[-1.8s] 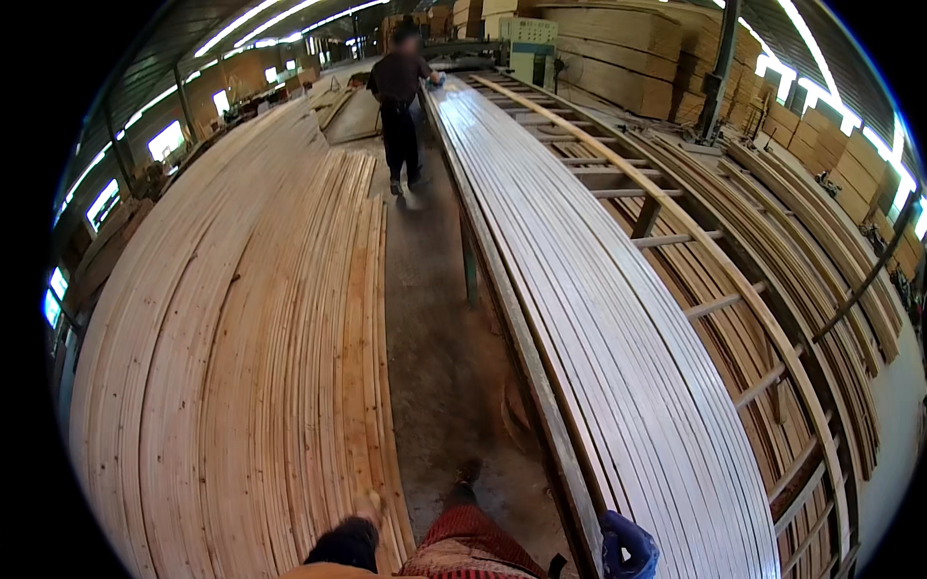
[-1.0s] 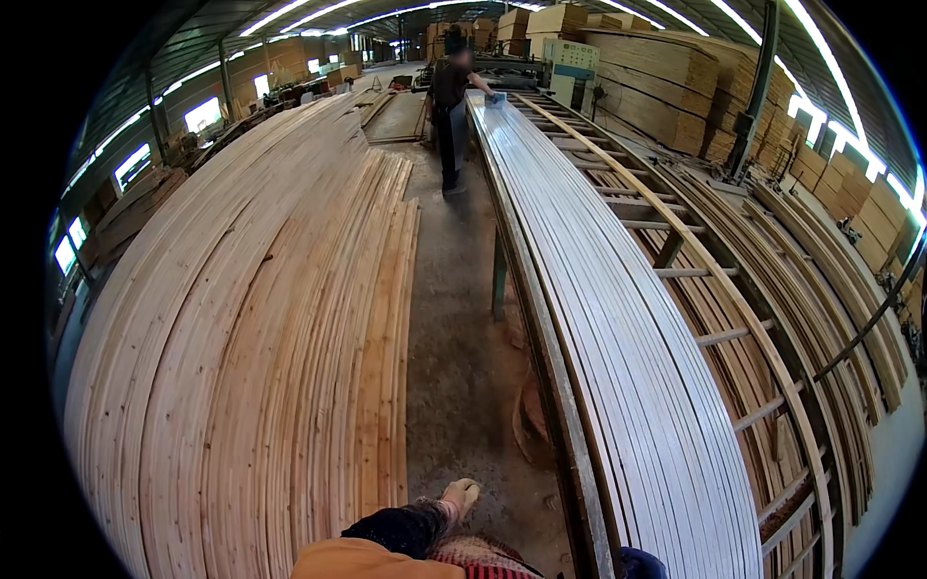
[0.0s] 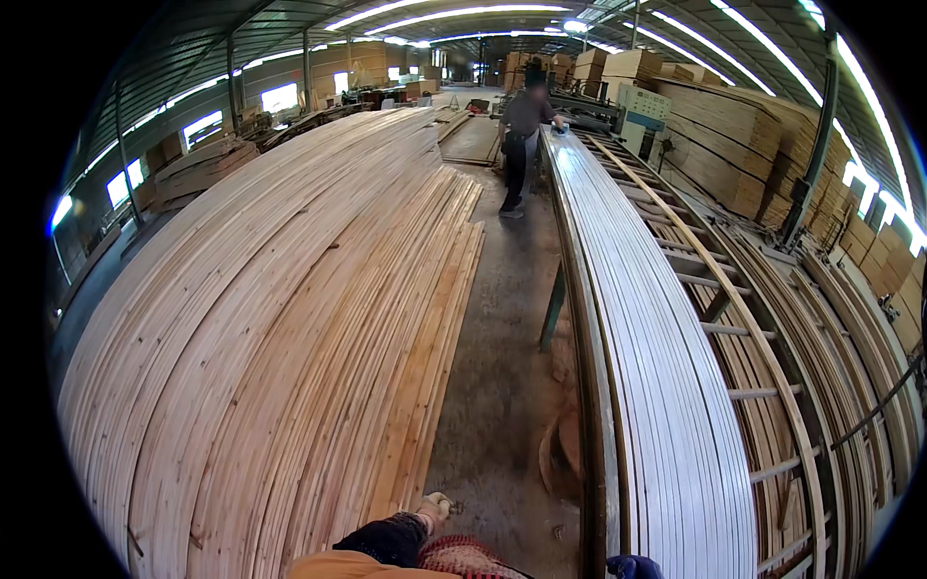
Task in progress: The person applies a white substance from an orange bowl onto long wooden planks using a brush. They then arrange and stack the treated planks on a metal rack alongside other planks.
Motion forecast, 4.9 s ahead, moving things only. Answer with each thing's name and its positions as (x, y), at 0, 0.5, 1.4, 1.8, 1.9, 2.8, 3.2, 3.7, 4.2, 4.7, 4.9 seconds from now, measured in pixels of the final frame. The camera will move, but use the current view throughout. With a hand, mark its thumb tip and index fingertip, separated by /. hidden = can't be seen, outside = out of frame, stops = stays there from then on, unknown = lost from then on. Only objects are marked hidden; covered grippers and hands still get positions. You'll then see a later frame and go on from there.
left hand: (447, 503)/(452, 505) (450, 567)/(453, 565) (431, 545)/(432, 547) (455, 534)/(455, 536) (464, 538)/(465, 539) outside outside unknown
right hand: (630, 561)/(619, 561) outside outside outside outside outside outside outside outside outside outside

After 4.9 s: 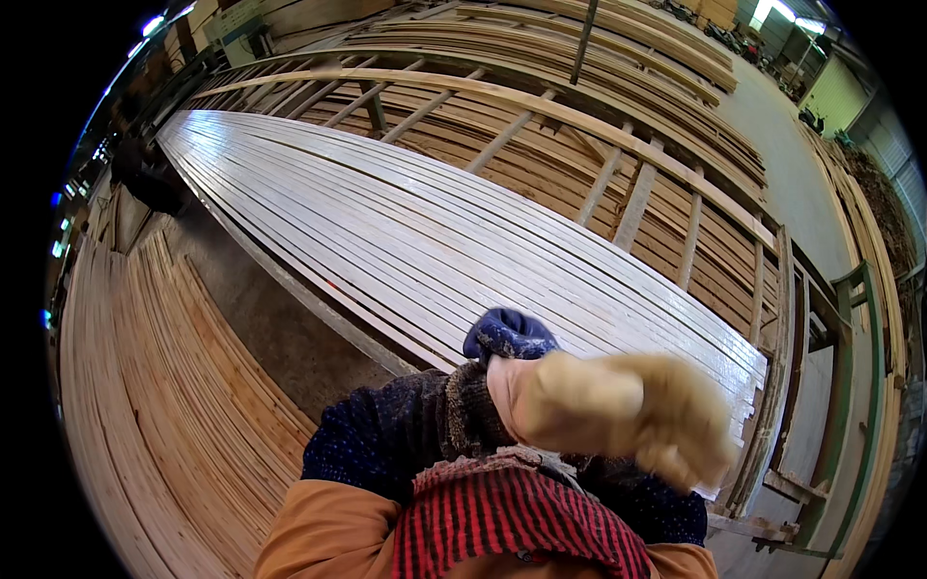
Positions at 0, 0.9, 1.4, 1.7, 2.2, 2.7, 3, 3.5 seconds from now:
bunch of long glue-edged wooden planks: (485, 197) (485, 197) (485, 197) (485, 197) (485, 197) (485, 197) (485, 197) (533, 172)
left hand: (624, 396)/(726, 423) (396, 305)/(412, 297) (404, 276)/(423, 276) (405, 258)/(429, 260) (397, 258)/(421, 259) (390, 251)/(413, 252) (411, 235)/(430, 236) (433, 182)/(430, 198)
right hand: (479, 333)/(469, 340) (639, 353)/(621, 348) (655, 349)/(638, 342) (659, 349)/(642, 344) (657, 346)/(642, 341) (673, 338)/(658, 336) (694, 320)/(678, 320) (701, 276)/(702, 271)

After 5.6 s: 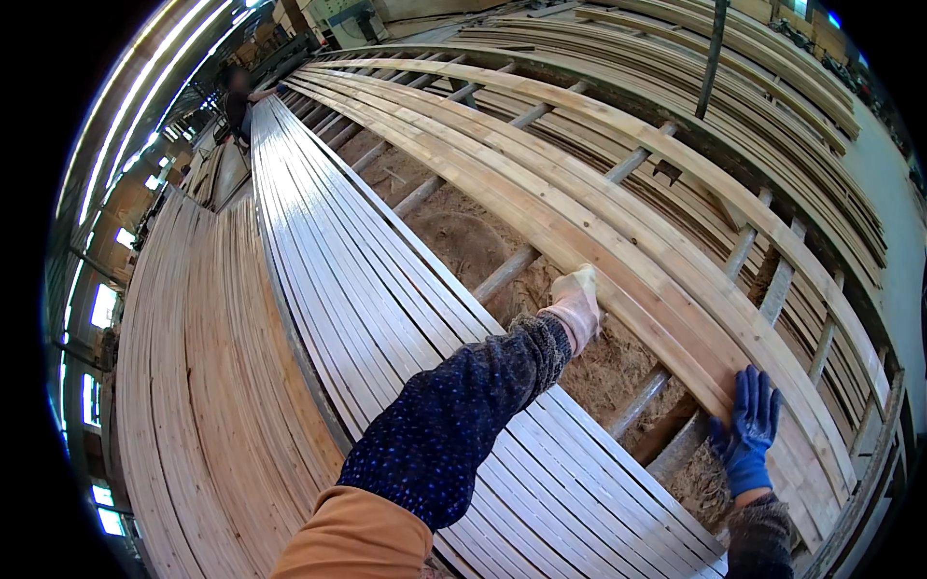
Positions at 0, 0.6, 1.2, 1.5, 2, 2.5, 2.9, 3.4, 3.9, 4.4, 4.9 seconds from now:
bunch of long glue-edged wooden planks: (579, 220) (561, 154) (531, 161) (531, 161) (531, 161) (652, 188) (624, 165) (537, 158) stops
bunch of long glue-edged wooden planks: (427, 311) (427, 311) (427, 311) (427, 311) (427, 311) (427, 311) (427, 311) (427, 311) (427, 311) (427, 311) (482, 316)
left hand: (573, 276)/(576, 278) (484, 277)/(497, 276) (433, 329)/(454, 323) (422, 329)/(444, 323) (406, 329)/(430, 325) (422, 318)/(442, 312) (405, 331)/(428, 322) (416, 345)/(440, 335) (381, 352)/(401, 339) (392, 332)/(411, 325) (427, 299)/(439, 293)
right hand: (716, 422)/(741, 372) (776, 331)/(792, 300) (784, 446)/(786, 433) (769, 444)/(768, 438) (768, 425)/(779, 405) (766, 351)/(786, 321) (773, 339)/(788, 316) (794, 449)/(793, 438) (779, 451)/(778, 442) (736, 475)/(734, 473) (719, 461)/(709, 446)

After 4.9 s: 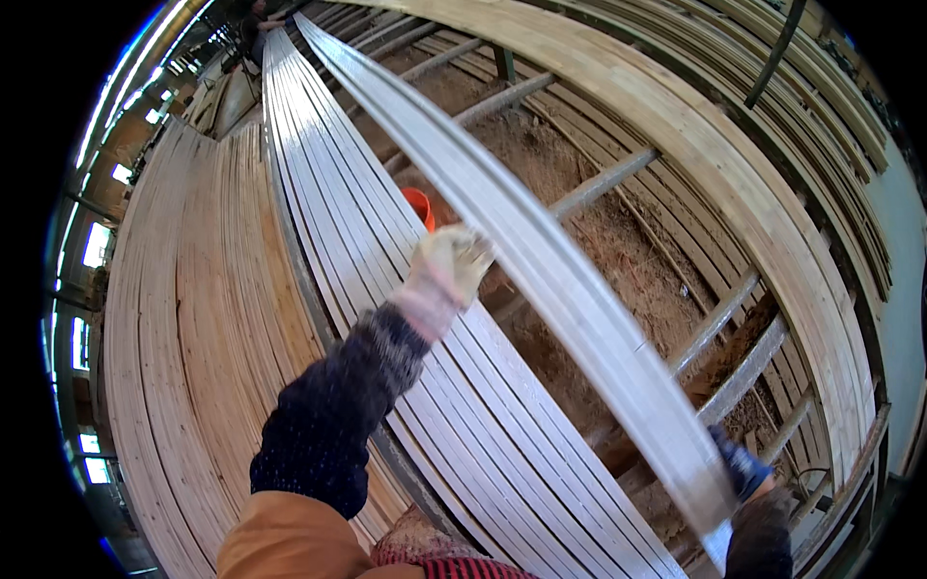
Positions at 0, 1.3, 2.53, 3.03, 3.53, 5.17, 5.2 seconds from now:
bunch of long glue-edged wooden planks: (536, 253) (612, 241) (599, 228) (613, 157) (632, 141) (653, 155) (653, 155)
bunch of long glue-edged wooden planks: (442, 321) (442, 321) (442, 321) (442, 321) (442, 321) (522, 274) (523, 275)
left hand: (473, 227)/(483, 222) (535, 263)/(544, 284) (547, 306)/(557, 282) (647, 219)/(639, 239) (437, 317)/(460, 305) (379, 297)/(390, 287) (381, 297)/(394, 289)
right hand: (730, 444)/(721, 427) (728, 410)/(748, 367) (703, 434)/(737, 393) (750, 382)/(774, 344) (784, 406)/(793, 385) (769, 460)/(764, 444) (764, 464)/(760, 447)

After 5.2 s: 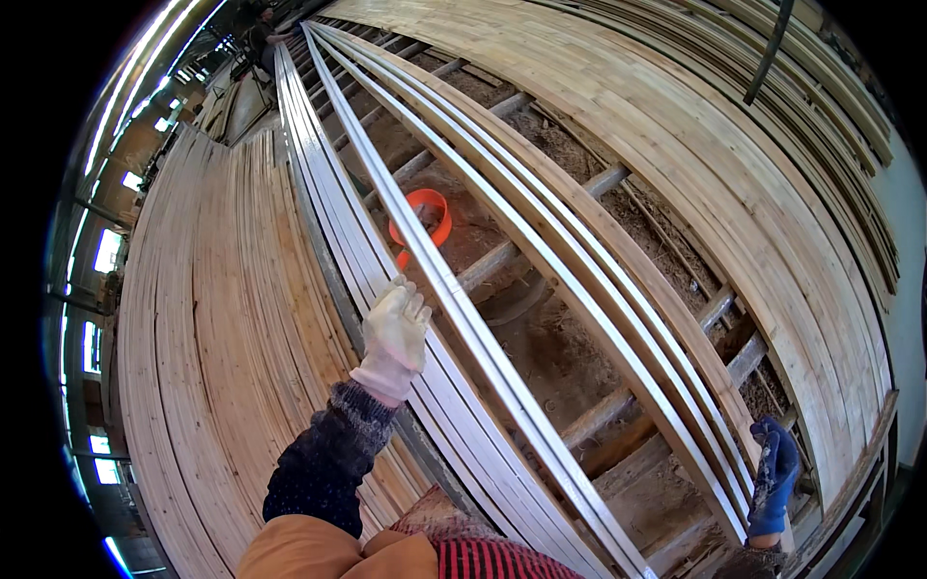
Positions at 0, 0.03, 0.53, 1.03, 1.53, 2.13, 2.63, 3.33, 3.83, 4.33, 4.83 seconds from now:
bunch of long glue-edged wooden planks: (536, 261) (537, 261) (569, 276) (565, 295) (552, 294) (554, 287) (553, 268) (589, 221) (572, 194) (579, 208) (579, 208)
bunch of long glue-edged wooden planks: (420, 369) (420, 369) (420, 369) (420, 369) (420, 369) (420, 369) (420, 369) (420, 369) (392, 355) (417, 349) (496, 331)
left hand: (403, 287)/(413, 279) (405, 287)/(416, 280) (518, 284)/(536, 290) (494, 306)/(508, 310) (480, 315)/(487, 325) (514, 299)/(519, 311) (509, 310)/(505, 314) (569, 256)/(587, 264) (388, 340)/(400, 324) (364, 344)/(376, 336) (404, 314)/(423, 301)
right hand: (774, 436)/(769, 421) (770, 439)/(765, 424) (754, 451)/(746, 438) (701, 450)/(711, 415) (697, 444)/(709, 409) (682, 448)/(710, 410) (618, 503)/(661, 463) (675, 455)/(715, 418) (702, 471)/(718, 445) (589, 523)/(585, 524) (706, 474)/(708, 466)

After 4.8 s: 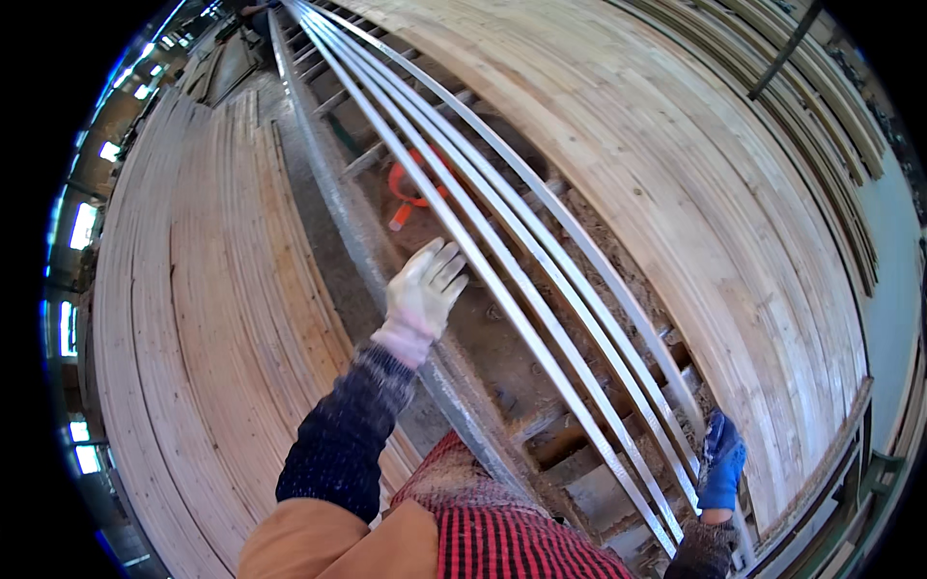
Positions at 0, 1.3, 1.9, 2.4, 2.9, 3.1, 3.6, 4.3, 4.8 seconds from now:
bunch of long glue-edged wooden planks: (688, 96) (688, 96) (688, 96) (688, 96) (688, 74) (642, 65) (529, 5) outside outside
bunch of long glue-edged wooden planks: (647, 124) (647, 124) (647, 124) (647, 124) (626, 100) (593, 95) (507, 38) outside outside
bunch of long glue-edged wooden planks: (598, 162) (598, 162) (598, 162) (598, 162) (554, 142) (523, 134) (426, 67) (378, 22) (366, 12)
bunch of long glue-edged wooden planks: (521, 275) (516, 288) (500, 271) (526, 230) (486, 190) (452, 183) (346, 98) (309, 43) (316, 28)
left hand: (423, 257)/(439, 247) (462, 301)/(475, 306) (476, 295)/(487, 302) (533, 262)/(549, 274) (323, 365)/(333, 352) (322, 418)/(327, 416) (284, 387)/(285, 382) (250, 303)/(253, 301) (232, 221)/(234, 220)
right hand: (711, 423)/(709, 418) (646, 457)/(676, 426) (597, 480)/(646, 450) (630, 453)/(678, 429) (626, 433)/(665, 408) (584, 389)/(616, 356) (370, 250)/(379, 213) (315, 94)/(318, 75) (328, 64)/(337, 49)

